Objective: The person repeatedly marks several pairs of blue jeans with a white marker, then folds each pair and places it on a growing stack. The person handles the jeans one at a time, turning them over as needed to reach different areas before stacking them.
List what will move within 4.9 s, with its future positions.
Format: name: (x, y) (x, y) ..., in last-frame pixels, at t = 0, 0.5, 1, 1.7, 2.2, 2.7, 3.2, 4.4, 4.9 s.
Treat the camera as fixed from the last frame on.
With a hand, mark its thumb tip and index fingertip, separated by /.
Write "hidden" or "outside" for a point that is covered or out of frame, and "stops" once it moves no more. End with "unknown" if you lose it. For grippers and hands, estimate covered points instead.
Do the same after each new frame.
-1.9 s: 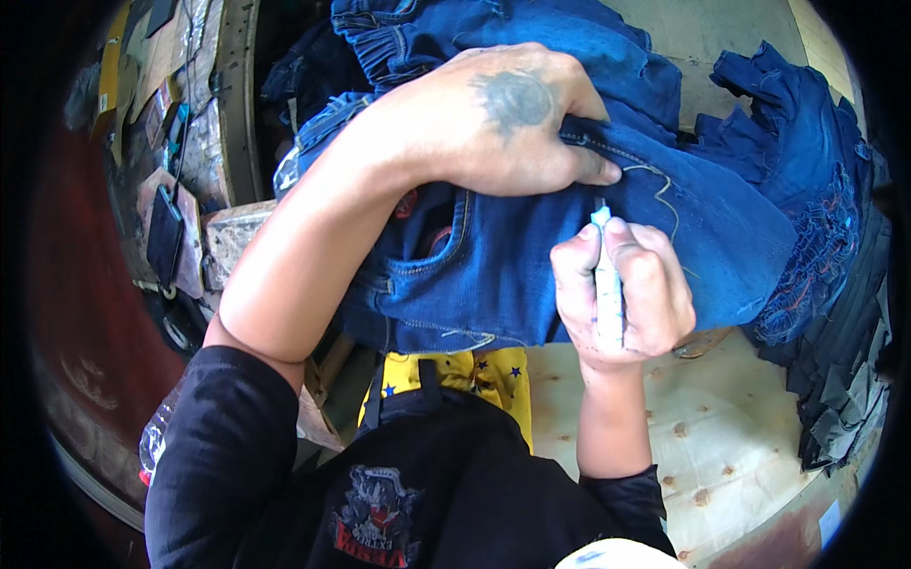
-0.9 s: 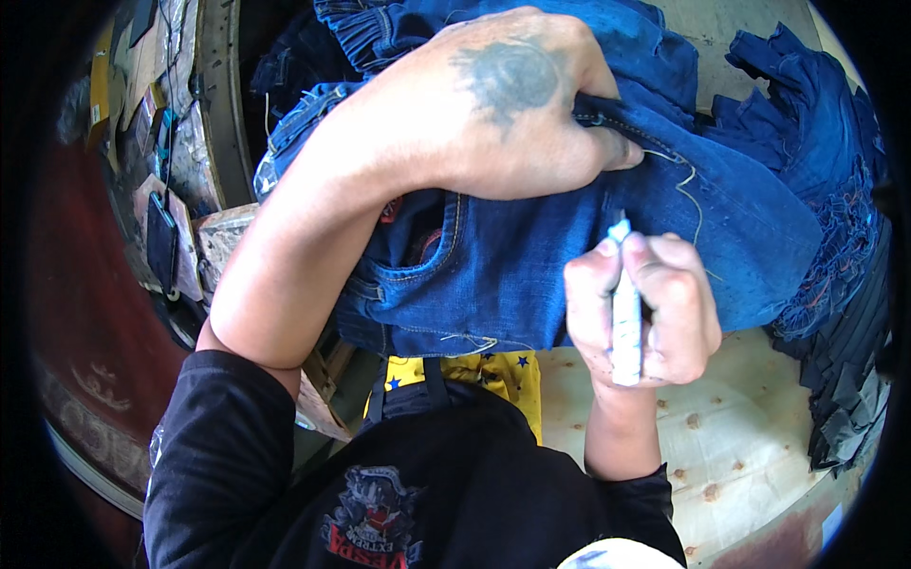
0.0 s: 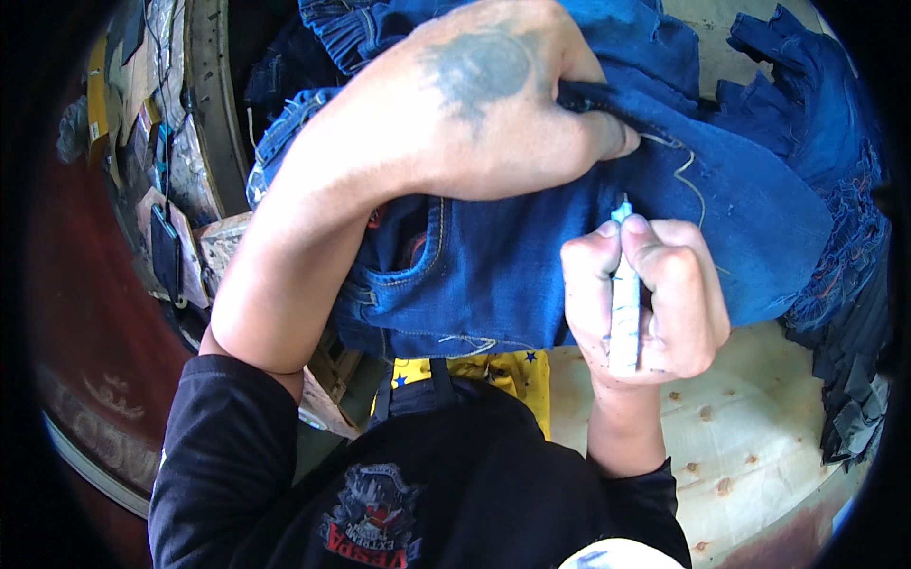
white marker-like cutter: (625, 292) (632, 290) (640, 291) (645, 308) (653, 323) (732, 273) (588, 258) (607, 242) (625, 238)
blue jeans: (534, 249) (540, 250) (548, 252) (555, 251) (543, 253) (547, 239) (499, 227) (497, 217) (520, 208)
left hand: (639, 153)/(577, 146) (646, 142)/(575, 143) (628, 141)/(548, 144) (629, 143)/(561, 145) (614, 146)/(563, 117) (569, 160)/(537, 83) (598, 98)/(583, 51) (602, 83)/(580, 49) (585, 69)/(575, 43)
right hand: (618, 223)/(631, 236) (628, 226)/(638, 243) (638, 230)/(644, 246) (636, 235)/(650, 245) (632, 255)/(663, 264) (723, 238)/(731, 230) (574, 180)/(585, 189) (590, 169)/(601, 181) (611, 174)/(619, 183)

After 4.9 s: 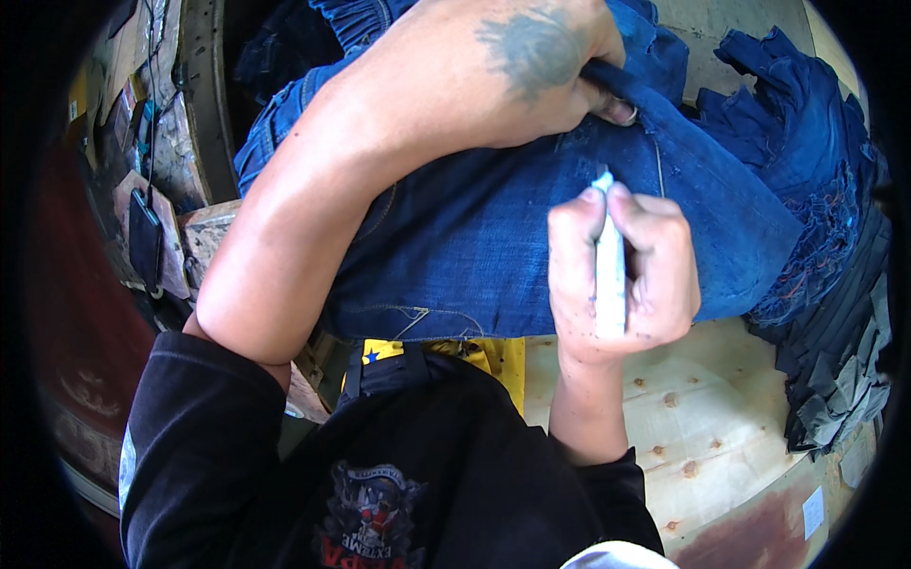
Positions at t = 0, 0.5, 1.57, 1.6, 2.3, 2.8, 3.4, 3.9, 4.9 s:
white marker-like cutter: (609, 257) (614, 281) (636, 275) (632, 283) (652, 288) (646, 290) (432, 387) (615, 474) (646, 485)
blue jeans: (515, 220) (527, 224) (548, 226) (548, 226) (577, 225) (550, 235) (622, 273) (668, 271) (691, 336)
left hand: (590, 99)/(584, 72) (612, 101)/(604, 75) (632, 119)/(616, 94) (633, 120)/(617, 95) (680, 90)/(665, 62) (618, 124)/(607, 94) (432, 254)/(357, 225) (561, 328)/(538, 279) (561, 389)/(578, 323)
right hand: (602, 198)/(609, 209) (608, 209)/(617, 226) (633, 211)/(640, 228) (632, 211)/(638, 225) (643, 218)/(661, 229) (641, 225)/(654, 247) (384, 403)/(389, 362) (602, 485)/(627, 447) (650, 487)/(662, 477)

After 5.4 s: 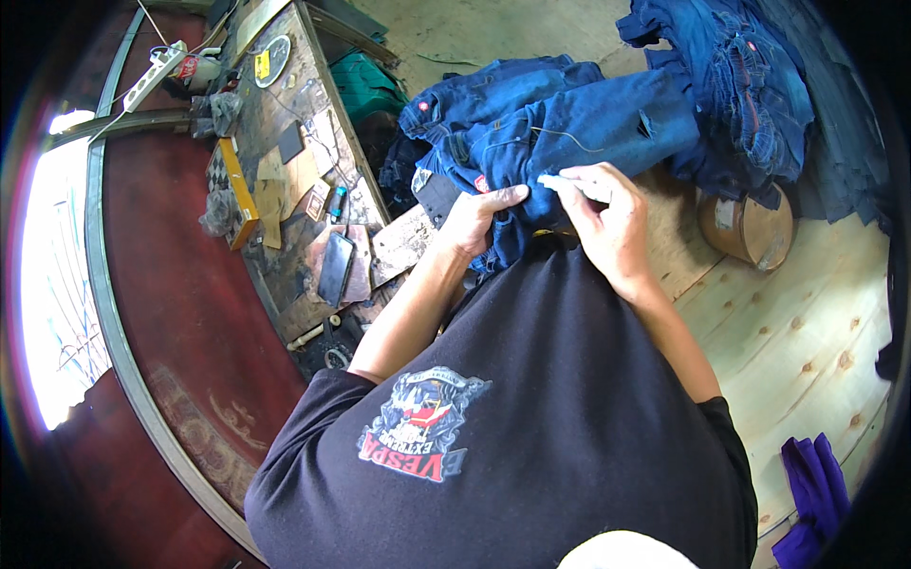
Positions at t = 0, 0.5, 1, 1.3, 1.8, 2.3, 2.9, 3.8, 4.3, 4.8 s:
white marker-like cutter: (569, 185) (592, 175) (600, 154) (568, 165) (559, 191) (579, 185) (677, 79) hidden (607, 4) (605, 70)
blue jeans: (562, 145) (559, 144) (551, 147) (549, 137) (547, 149) (551, 151) (547, 162) outside (507, 84) (485, 109)
left hand: (525, 190)/(530, 179) (525, 196)/(530, 174) (499, 175)/(507, 169) (513, 177)/(524, 174) (507, 205)/(518, 189) (506, 212)/(515, 189) (458, 290)/(441, 285) (579, 5)/outside (385, 145)/(382, 150) (457, 166)/(444, 170)
right hand: (565, 182)/(565, 176) (585, 171)/(587, 165) (595, 152)/(595, 142) (555, 161)/(559, 153) (555, 190)/(556, 184) (568, 184)/(566, 179) (666, 83)/(665, 74) unknown

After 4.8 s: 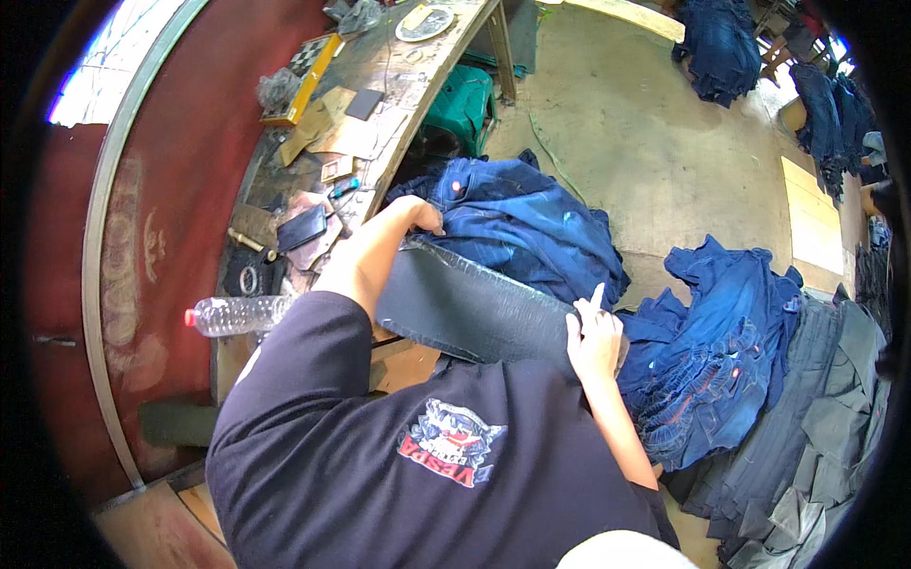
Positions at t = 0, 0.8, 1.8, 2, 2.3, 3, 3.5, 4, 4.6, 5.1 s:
white marker-like cutter: (596, 299) (595, 299) (571, 242) (567, 233) (561, 222) (734, 382) (771, 388) (493, 218) (609, 316) (583, 327)
blue jeans: (712, 356) (712, 356) (712, 356) (712, 356) (712, 356) (709, 351) (705, 346) (556, 297) (521, 305) (519, 308)
left hand: (446, 241)/(439, 230) (446, 194)/(449, 182) (458, 254)/(448, 201) (461, 256)/(452, 202) (448, 247)/(445, 191) (532, 222)/(530, 195) (678, 460)/(664, 440) (437, 326)/(432, 326) (394, 301)/(394, 276) (562, 256)/(527, 252)
right hand: (572, 315)/(580, 302) (573, 314)/(578, 304) (533, 251)/(531, 228) (534, 250)/(530, 227) (547, 256)/(553, 224) (711, 377)/(725, 379) (740, 389)/(745, 390) (464, 258)/(472, 239) (591, 327)/(604, 307) (576, 328)/(586, 321)

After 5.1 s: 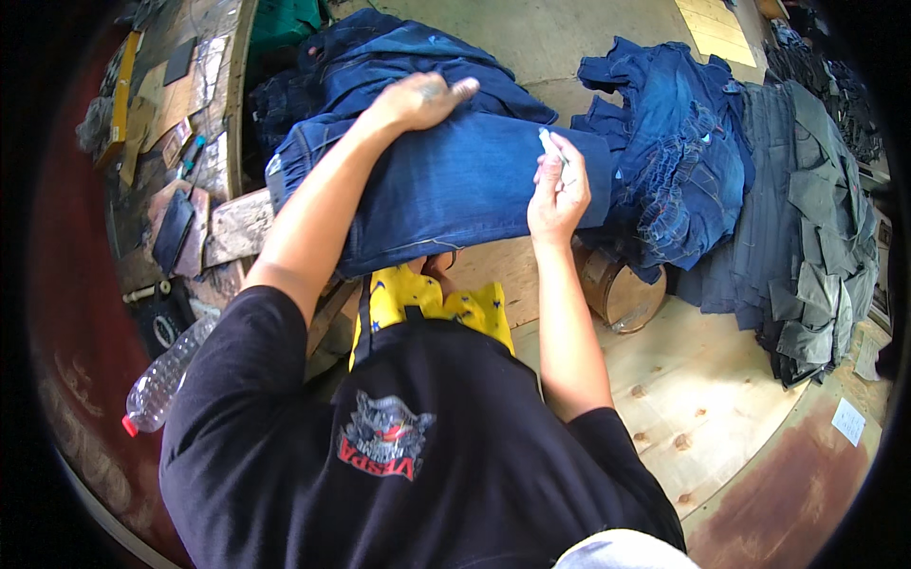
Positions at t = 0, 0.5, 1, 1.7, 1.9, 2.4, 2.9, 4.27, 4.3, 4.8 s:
white marker-like cutter: (551, 148) (527, 194) (496, 218) (457, 168) (457, 211) (463, 189) (466, 198) (470, 206) (470, 209) (524, 199)
blue jeans: (448, 182) (445, 197) (440, 196) (444, 214) (442, 215) (437, 215) (433, 210) (432, 214) (432, 214) (448, 196)
left hand: (481, 84)/(435, 104) (471, 128)/(450, 114) (448, 144)/(438, 119) (446, 110)/(450, 95) (441, 105)/(447, 96) (436, 102)/(441, 95) (435, 99)/(442, 91) (441, 98)/(447, 86) (442, 98)/(448, 86) (445, 110)/(447, 90)
right hand: (545, 151)/(550, 140) (511, 177)/(521, 171) (484, 206)/(489, 194) (447, 156)/(449, 156) (451, 195)/(450, 191) (456, 175)/(453, 168) (458, 183)/(458, 179) (463, 188)/(464, 185) (462, 188)/(463, 186) (497, 176)/(483, 170)

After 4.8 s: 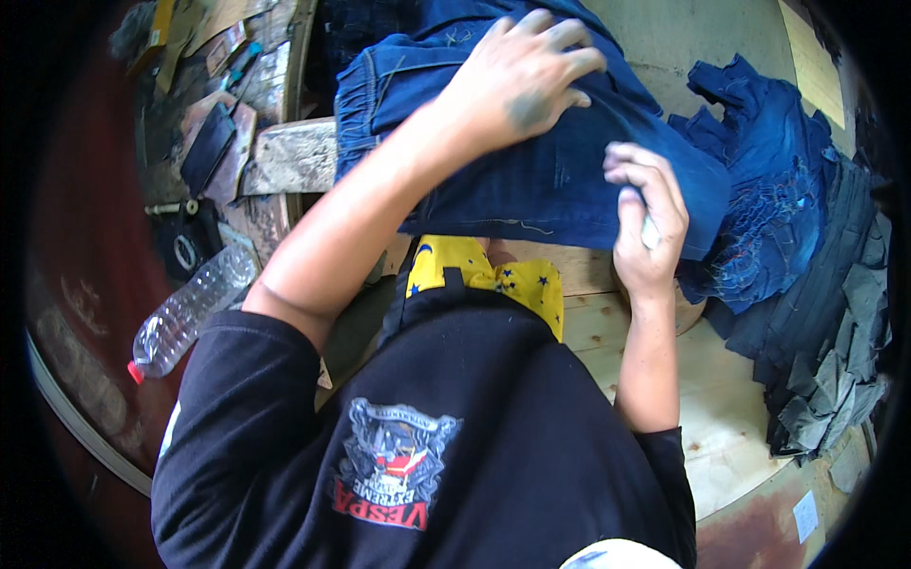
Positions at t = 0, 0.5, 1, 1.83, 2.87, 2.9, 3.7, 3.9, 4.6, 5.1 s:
white marker-like cutter: (648, 228) (599, 201) (624, 186) (634, 210) (630, 237) (644, 239) (610, 286) (596, 293) (734, 165) (740, 286)
blue jeans: (534, 164) (532, 157) (541, 162) (556, 167) (559, 176) (560, 178) (547, 187) (548, 184) (555, 157) (640, 183)
left hand: (586, 87)/(595, 65) (502, 161)/(497, 155) (547, 198)/(544, 205) (524, 204)/(523, 214) (548, 213)/(554, 208) (547, 219)/(555, 210) (498, 284)/(566, 210) (492, 282)/(565, 208) (558, 212)/(552, 227) (565, 123)/(540, 75)
right hand: (625, 188)/(613, 177) (583, 174)/(587, 169) (586, 176)/(601, 205) (599, 200)/(606, 222) (630, 199)/(618, 219) (642, 200)/(622, 220) (606, 276)/(605, 266) (598, 285)/(598, 273) (715, 155)/(725, 137) (736, 276)/(737, 270)

